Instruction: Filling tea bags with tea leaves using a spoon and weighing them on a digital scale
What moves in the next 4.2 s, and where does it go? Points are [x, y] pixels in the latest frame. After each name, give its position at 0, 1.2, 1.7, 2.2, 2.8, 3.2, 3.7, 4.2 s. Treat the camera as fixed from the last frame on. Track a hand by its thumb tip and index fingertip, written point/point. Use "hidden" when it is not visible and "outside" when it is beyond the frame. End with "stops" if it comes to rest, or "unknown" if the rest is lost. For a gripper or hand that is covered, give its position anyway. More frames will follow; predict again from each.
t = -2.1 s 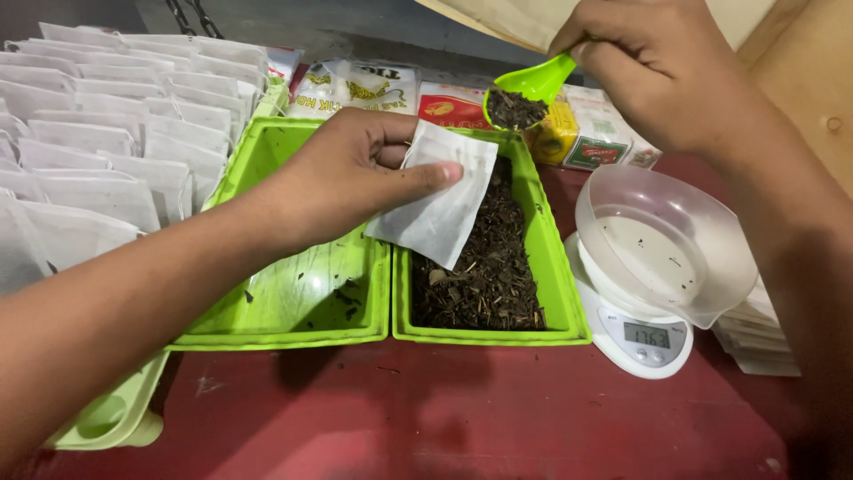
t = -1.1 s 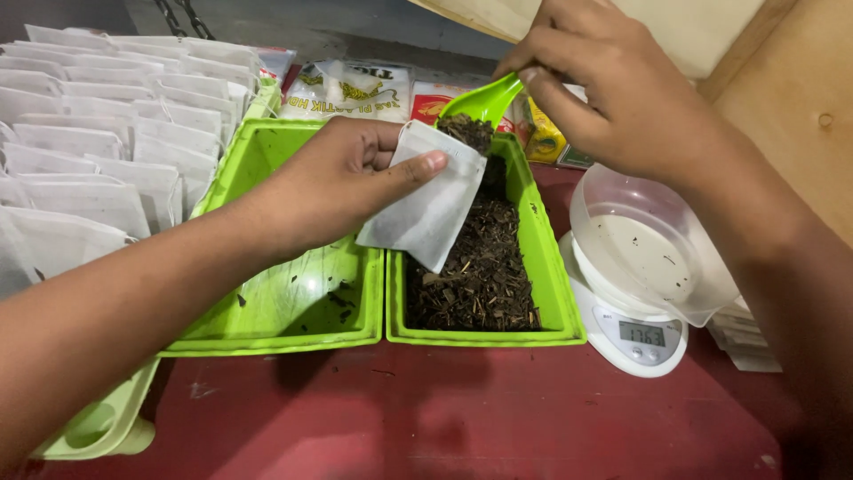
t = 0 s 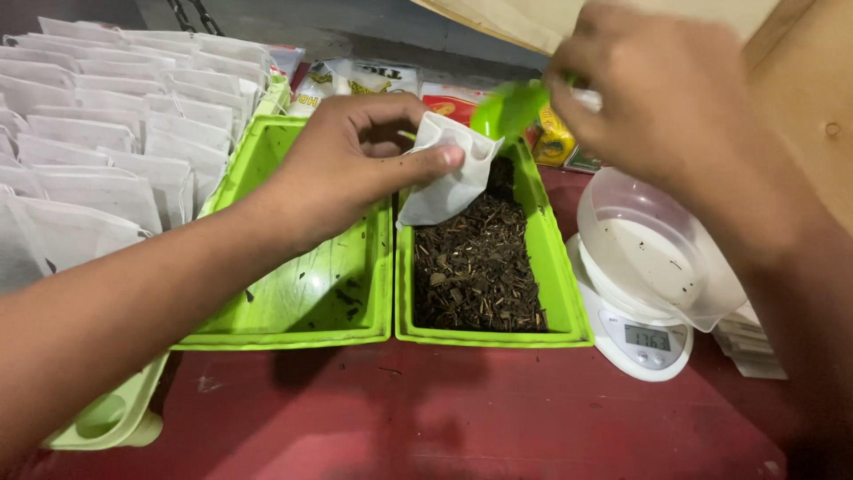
green plastic spoon: [508, 112] [535, 148] stops
white tea bag: [448, 173] [536, 209] [736, 195] [693, 214] [669, 215] [660, 210] [660, 210] [679, 219]
left hand: [458, 155]/[448, 146] [546, 195]/[572, 156] [740, 151]/[762, 133] [681, 176]/[707, 156] [681, 195]/[682, 185] [666, 227]/[690, 182] [637, 239]/[680, 147] [744, 182]/[657, 209]
right hand: [552, 79]/[558, 76] [582, 196]/[604, 220] [791, 193]/[805, 213] [732, 221]/[783, 203] [786, 236]/[715, 246] [812, 230]/[744, 245] [797, 238]/[712, 223] [811, 239]/[671, 224]

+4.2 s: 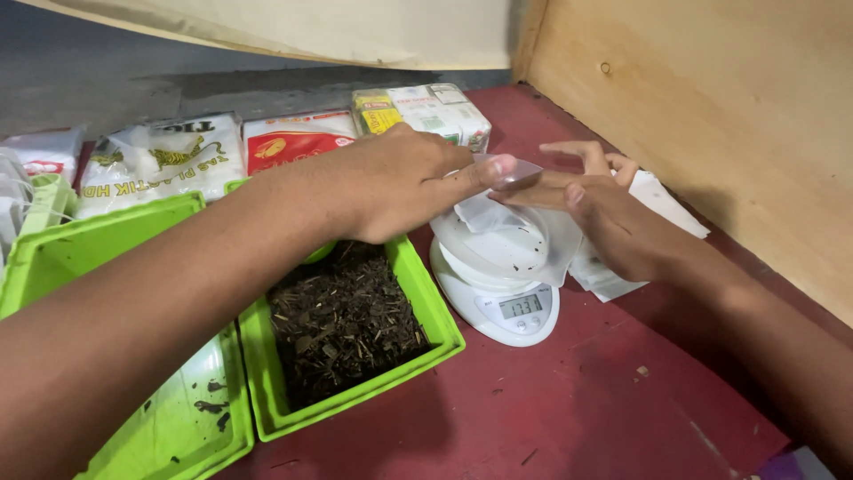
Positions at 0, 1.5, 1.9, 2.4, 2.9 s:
white tea bag: [490, 203] [488, 219] [489, 222] [492, 223] [500, 220]
left hand: [508, 166]/[474, 197] [503, 208]/[487, 226] [504, 192]/[466, 210] [514, 191]/[509, 193] [517, 167]/[511, 202]
right hand: [578, 196]/[495, 202] [546, 194]/[518, 213] [539, 197]/[513, 205] [542, 193]/[512, 197] [537, 204]/[496, 198]

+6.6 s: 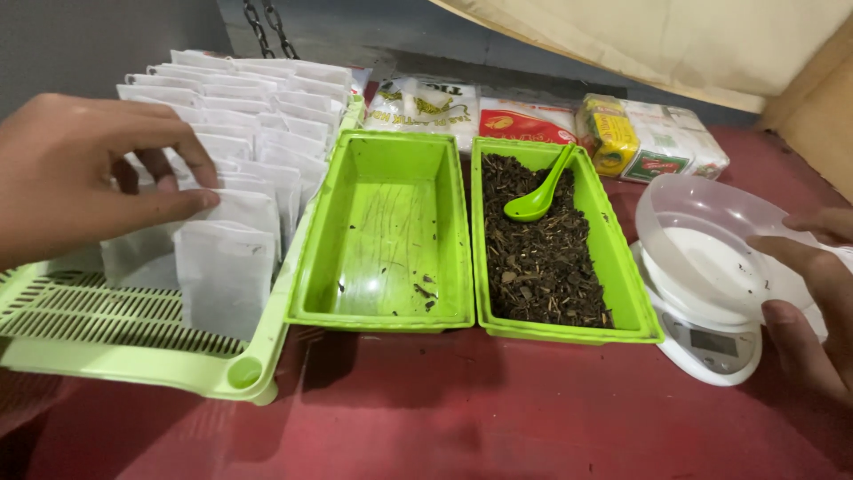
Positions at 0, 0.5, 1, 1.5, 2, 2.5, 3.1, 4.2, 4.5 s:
green plastic spoon: [538, 197] [538, 197] [538, 197] [538, 197] [538, 197] [534, 192] [529, 185] [584, 197] [586, 215]
white tea bag: hidden hidden hidden [847, 243] outside [545, 186] [473, 207] [482, 235] [485, 237]

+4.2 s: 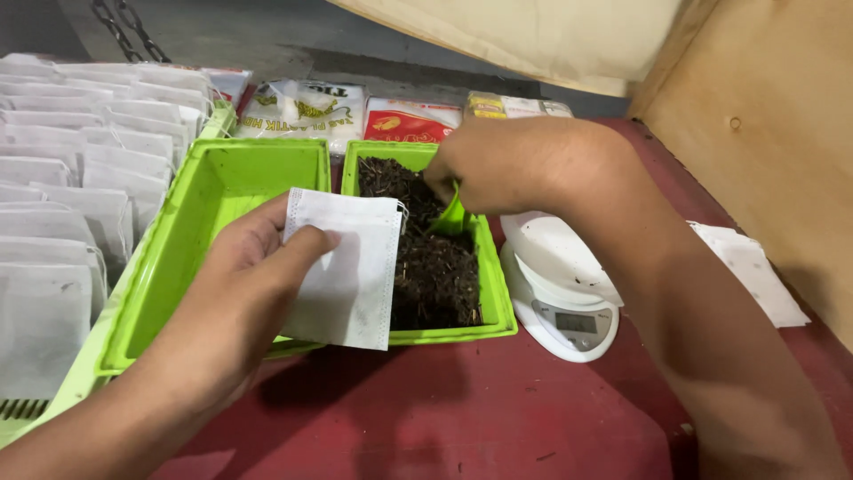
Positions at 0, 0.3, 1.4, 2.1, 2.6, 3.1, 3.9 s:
green plastic spoon: [453, 216] [455, 235] [465, 168] [453, 180] [454, 187] [454, 198] [444, 179]
white tea bag: [343, 269] [350, 270] [381, 308] [371, 310] [381, 314] stops
left hand: [336, 235]/[363, 229] [349, 240]/[364, 221] [395, 264]/[386, 283] [387, 277]/[410, 277] [404, 298]/[391, 286] [404, 298]/[386, 278] [402, 294]/[379, 277]
right hand: [488, 187]/[461, 209] [490, 203]/[469, 232] [504, 125]/[503, 147] [501, 140]/[485, 163] [492, 149]/[491, 168] [482, 157]/[482, 172] [493, 141]/[482, 152]

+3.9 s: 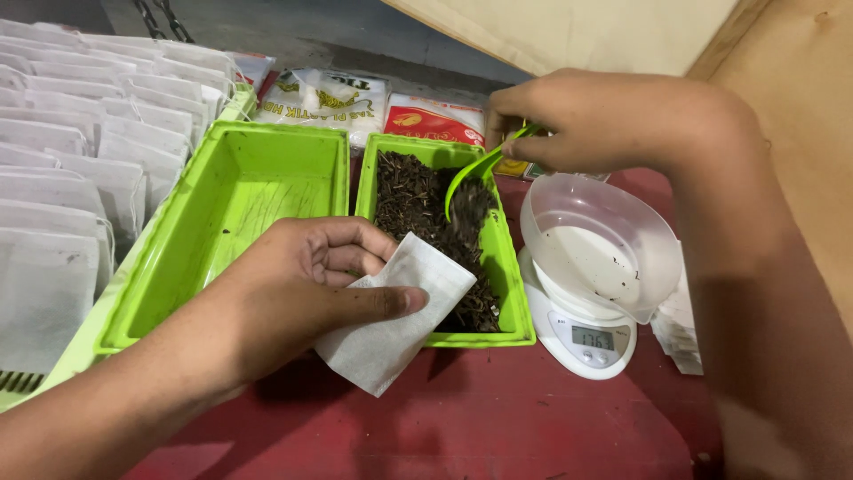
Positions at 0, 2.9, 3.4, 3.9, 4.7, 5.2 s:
green plastic spoon: [472, 180] [479, 188] [468, 193] [452, 179] [451, 213] [490, 165]
white tea bag: [396, 316] [404, 310] [365, 270] [346, 253] [353, 249] [369, 268]
left hand: [420, 297]/[397, 277] [413, 271]/[381, 284] [369, 235]/[380, 238] [349, 211]/[351, 206] [335, 201]/[371, 221] [388, 256]/[383, 257]

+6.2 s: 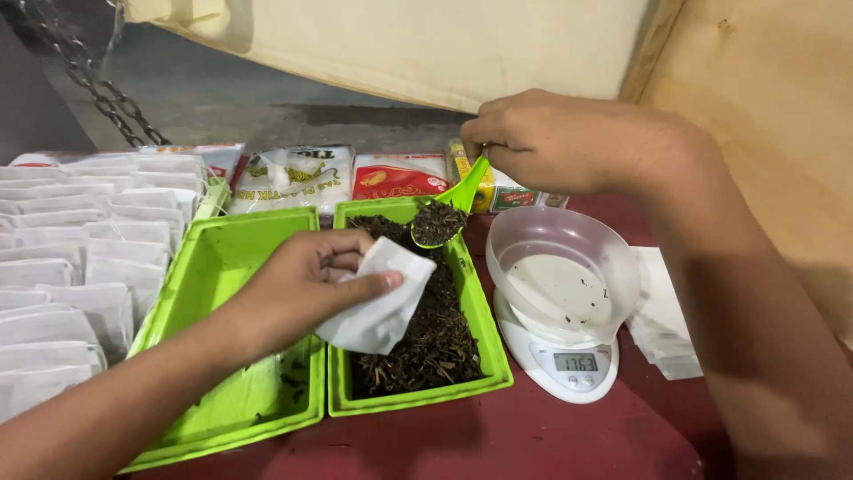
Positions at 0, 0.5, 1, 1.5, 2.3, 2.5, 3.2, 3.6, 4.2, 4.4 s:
green plastic spoon: [450, 209] [437, 209] [422, 212] [396, 209] [395, 141] [416, 167] [406, 209] [421, 238] [422, 279] [420, 284]
white tea bag: [380, 299] [387, 292] [381, 297] [379, 286] [353, 250] [346, 243] [363, 259] [362, 255] [361, 262] [343, 256]
left hand: [397, 279]/[384, 283] [399, 266]/[407, 276] [404, 283]/[405, 277] [401, 274]/[402, 256] [350, 213]/[363, 225] [350, 211]/[335, 234] [368, 237]/[366, 236] [362, 224]/[373, 232] [344, 208]/[352, 244] [318, 204]/[329, 217]
right hand: [494, 152]/[501, 167] [486, 150]/[469, 164] [469, 157]/[457, 172] [439, 163]/[432, 169] [472, 95]/[504, 109] [471, 137]/[477, 140] [462, 185]/[447, 191] [468, 224]/[452, 213] [440, 259]/[440, 261] [430, 269]/[447, 272]

